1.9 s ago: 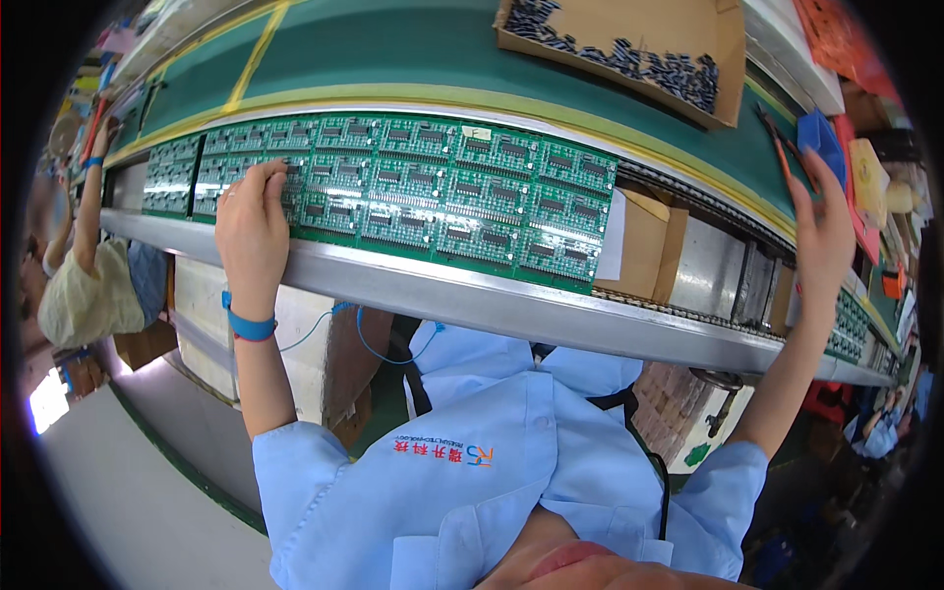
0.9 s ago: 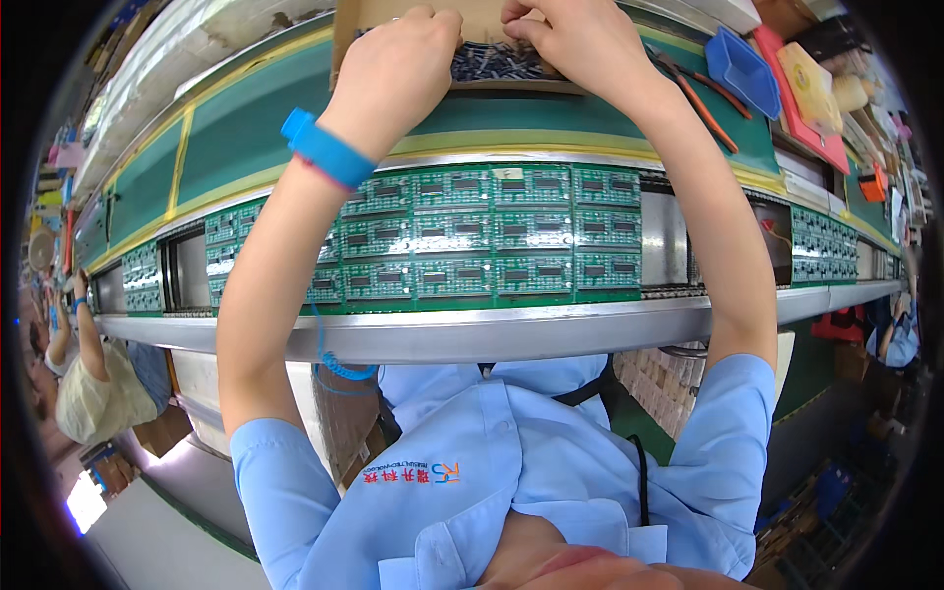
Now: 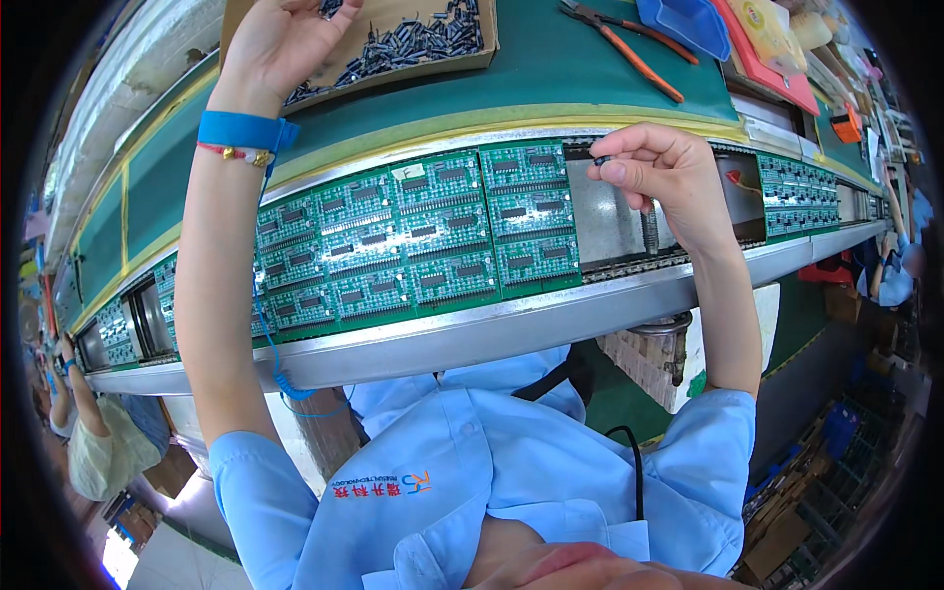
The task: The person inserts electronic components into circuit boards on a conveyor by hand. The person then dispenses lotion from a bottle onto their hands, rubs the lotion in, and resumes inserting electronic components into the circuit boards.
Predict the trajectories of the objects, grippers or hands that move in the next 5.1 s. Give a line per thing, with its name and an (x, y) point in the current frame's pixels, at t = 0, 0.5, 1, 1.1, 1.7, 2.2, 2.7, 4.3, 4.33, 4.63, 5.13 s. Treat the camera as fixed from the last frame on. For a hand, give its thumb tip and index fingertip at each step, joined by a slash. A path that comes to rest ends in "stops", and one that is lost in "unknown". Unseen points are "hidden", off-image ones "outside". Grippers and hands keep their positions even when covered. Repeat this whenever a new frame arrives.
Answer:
handful of small black capacitors: (327, 7) (377, 104) (467, 277) (472, 273) (459, 276) (469, 292) (478, 300) (470, 300) (469, 301) (474, 309) (478, 312)
small black capacitor: (600, 159) (567, 160) stops
small black capacitor: hidden hidden (509, 273) (515, 273) (504, 272) (521, 297) (581, 199) (554, 212) stops
small black capacitor: hidden hidden hidden hidden hidden hidden hidden (526, 306) (523, 309) (529, 318) (598, 231)
left hand: outside (506, 256)/(538, 246) (507, 277)/(533, 271) (507, 275)/(530, 273) (495, 269)/(515, 275) (509, 292)/(528, 303) (508, 292)/(539, 312) (510, 301)/(536, 297) (511, 301)/(536, 299) (517, 313)/(540, 308) (519, 315)/(548, 313)
right hand: (604, 168)/(594, 149) (585, 162)/(582, 150) (637, 260)/(628, 259) (732, 473)/(702, 445) outside/(682, 546) (536, 296)/(534, 276) (594, 202)/(594, 193) (539, 302)/(528, 283) (539, 303)/(528, 285) (532, 308)/(536, 300) (607, 234)/(593, 220)

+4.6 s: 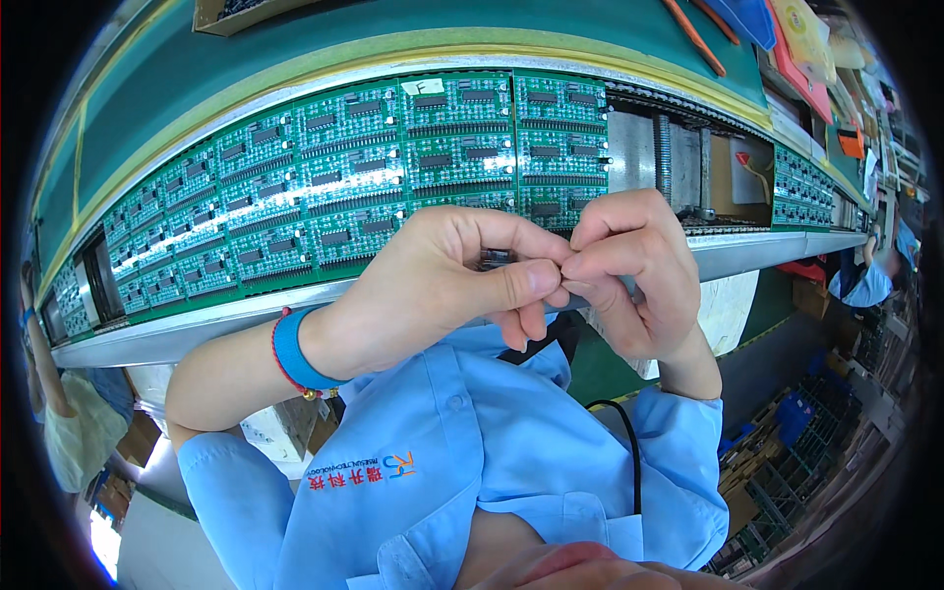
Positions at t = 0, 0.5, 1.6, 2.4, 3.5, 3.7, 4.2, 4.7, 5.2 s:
narrow green circuit board strip: (562, 153) (562, 153) (562, 153) (562, 153) (752, 173) (756, 170) (773, 182) stops
handful of small black capacitors: (494, 261) (498, 266) (499, 273) (501, 293) (492, 299) (495, 288) (479, 277) (466, 279) (430, 248)
small black capacitor: (562, 277) (634, 187) (610, 213) hidden hidden hidden hidden hidden hidden
small black capacitor: hidden hidden (558, 283) hidden hidden hidden (514, 286) (534, 296) (555, 128)
left hand: (552, 272)/(570, 267) (552, 274)/(577, 273) (558, 286)/(570, 292) (562, 305)/(574, 314) (540, 316)/(535, 317) (531, 302)/(538, 314) (519, 287)/(530, 289) (519, 289)/(521, 303) (447, 256)/(478, 251)
right hand: (563, 266)/(576, 258) (643, 193)/(631, 175) (622, 218)/(625, 206) (597, 270)/(581, 228) (740, 235)/(754, 197) (751, 231)/(766, 195) (758, 208)/(772, 187) (532, 303)/(528, 268) (557, 139)/(551, 117)

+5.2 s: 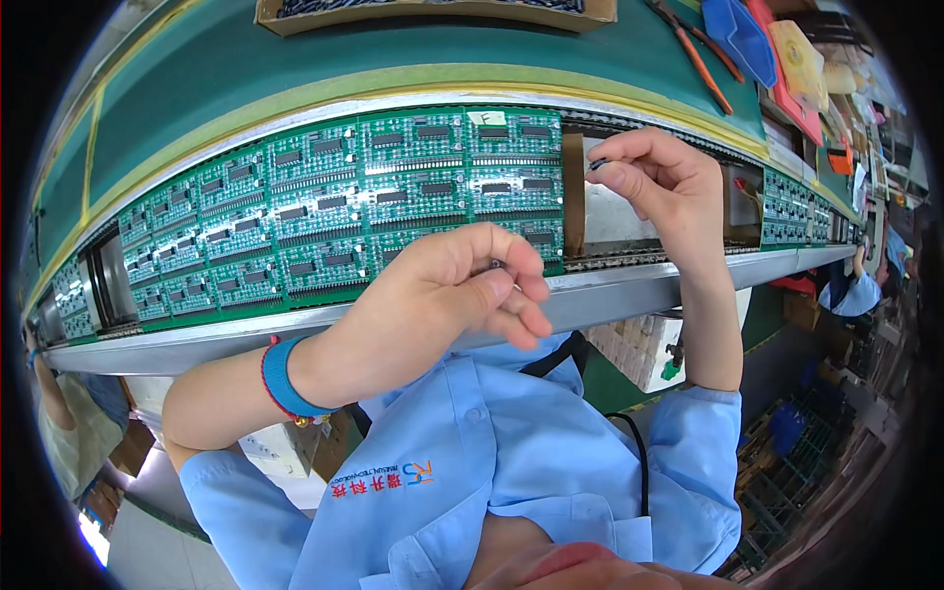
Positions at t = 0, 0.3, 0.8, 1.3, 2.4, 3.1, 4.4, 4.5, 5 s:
handful of small black capacitors: (497, 267) (491, 270) (480, 275) (470, 281) (489, 263) (472, 285) (472, 234) hidden hidden
small black capacitor: (597, 164) (581, 143) (567, 135) (557, 140) stops
small black capacitor: hidden hidden hidden (521, 264) (568, 169) (565, 189) (548, 194) stops
left hand: (518, 275)/(538, 271) (509, 255)/(545, 273) (535, 279)/(553, 313) (528, 273)/(554, 277) (524, 264)/(542, 279) (540, 294)/(553, 302) (495, 233)/(529, 216) (495, 228)/(537, 226) (492, 210)/(540, 241)
right hand: (600, 174)/(593, 153) (589, 151)/(586, 137) (587, 140)/(583, 127) (606, 178)/(604, 150) (590, 174)/(587, 164) (583, 193)/(581, 184) (592, 243)/(587, 230) (589, 242)/(584, 232) (583, 248)/(583, 240)

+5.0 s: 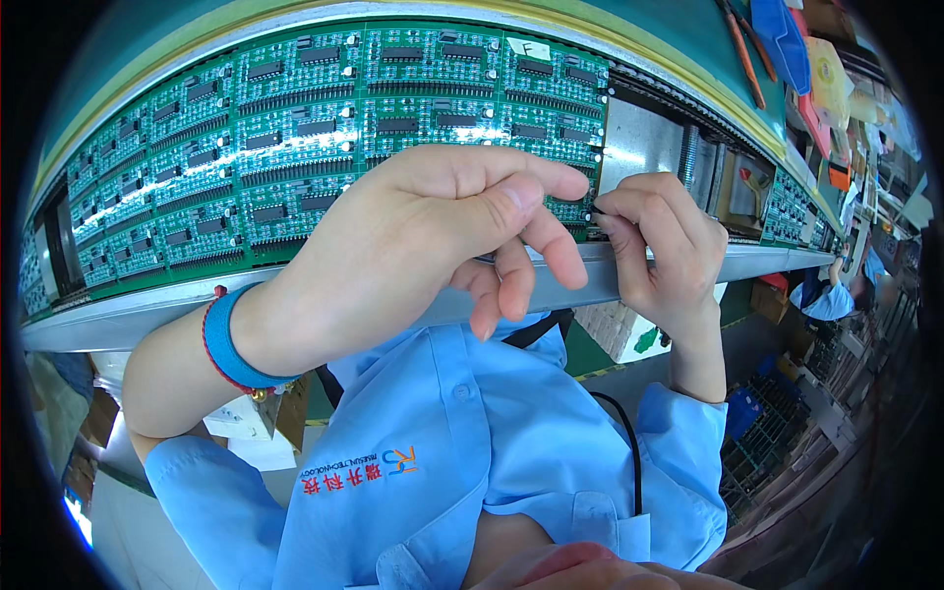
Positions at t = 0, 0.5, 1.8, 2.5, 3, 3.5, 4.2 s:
small black capacitor: hidden hidden hidden hidden (522, 166) (576, 133) (520, 127)
left hand: (539, 158)/(576, 203) (558, 192)/(577, 197) (469, 166)/(514, 208) (470, 136)/(488, 194) (504, 182)/(493, 206) (435, 177)/(477, 163) (497, 294)/(522, 294)
right hand: (605, 215)/(611, 207) (614, 216)/(610, 201) (526, 68)/(525, 54) (498, 192)/(498, 130) (490, 219)/(511, 174) (568, 151)/(556, 110) (525, 131)/(530, 110)

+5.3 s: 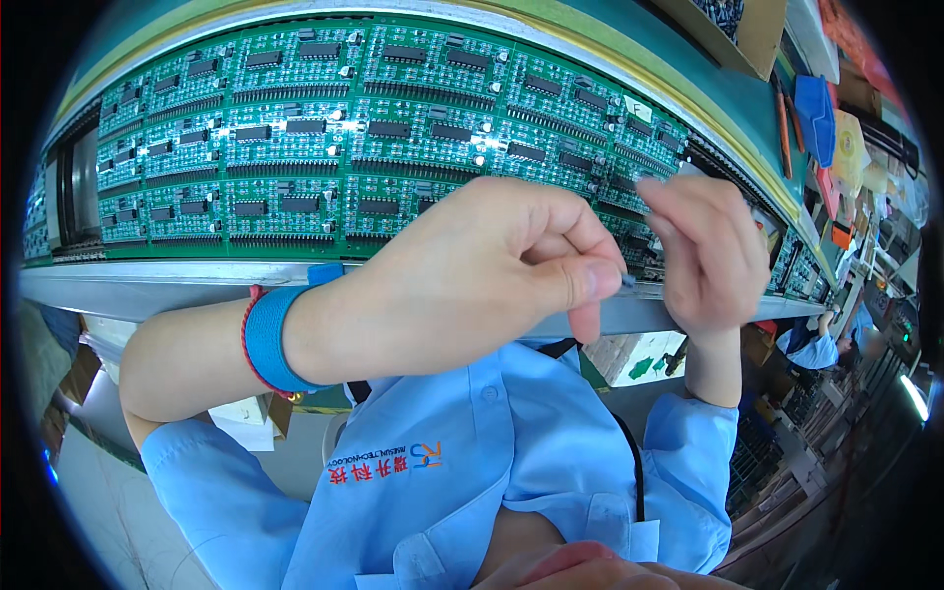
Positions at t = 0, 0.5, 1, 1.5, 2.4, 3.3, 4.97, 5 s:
large green circuit board panel with F sticker: (351, 133) (351, 133) (351, 133) (351, 133) (351, 133) (351, 133) (390, 136) (408, 134)
small black capacitor: (627, 279) (638, 261) (591, 238) hidden hidden hidden hidden hidden
left hand: (615, 276)/(610, 283) (597, 269)/(601, 259) (597, 152)/(625, 145) (598, 97)/(630, 120) (482, 110)/(479, 103) (423, 54)/(433, 36) (237, 203)/(212, 135) (248, 204)/(224, 132)
right hand: (637, 211)/(649, 183) (618, 263)/(642, 246) (597, 243)/(610, 241) (663, 221)/(684, 198) (651, 125)/(642, 90) (543, 80)/(537, 70) outside outside

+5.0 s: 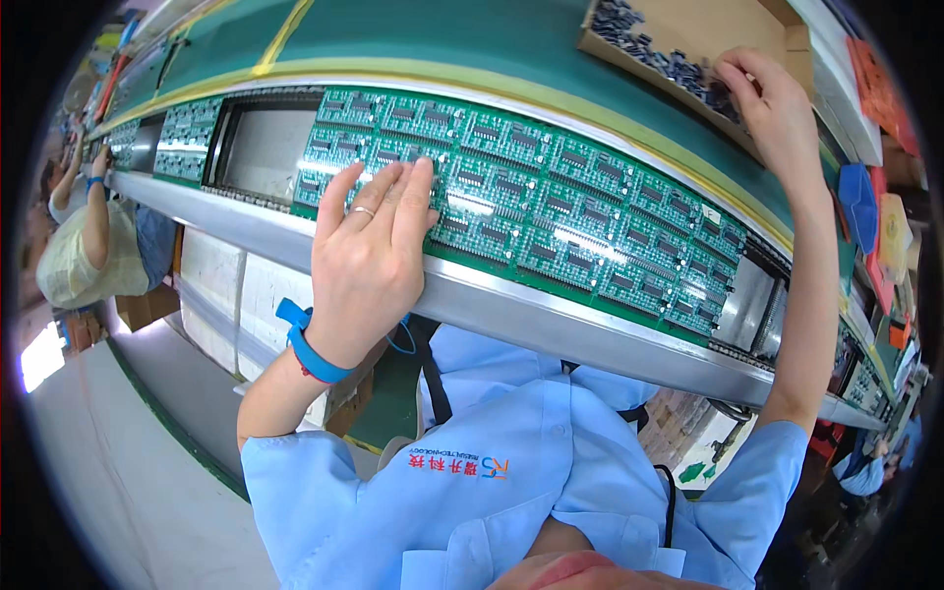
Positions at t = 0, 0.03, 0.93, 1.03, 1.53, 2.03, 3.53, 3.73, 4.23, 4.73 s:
large green circuit board panel with F sticker: (534, 204) (547, 205) (706, 279) stops
left hand: (425, 211)/(428, 159) (433, 215)/(438, 161) (694, 64)/(685, 36) (707, 88)/(701, 65) outside (764, 194)/(758, 184) (741, 295)/(739, 297) (738, 294)/(733, 295) (733, 284)/(728, 291) (733, 262)/(728, 284)
right hand: (730, 67)/(731, 60) (735, 65)/(738, 60) (775, 308)/(772, 290) (775, 314)/(773, 298) (773, 300)/(776, 291) (765, 313)/(775, 301) (770, 340)/(783, 333) (751, 345)/(755, 335) (747, 347)/(753, 334) (728, 378)/(730, 351)

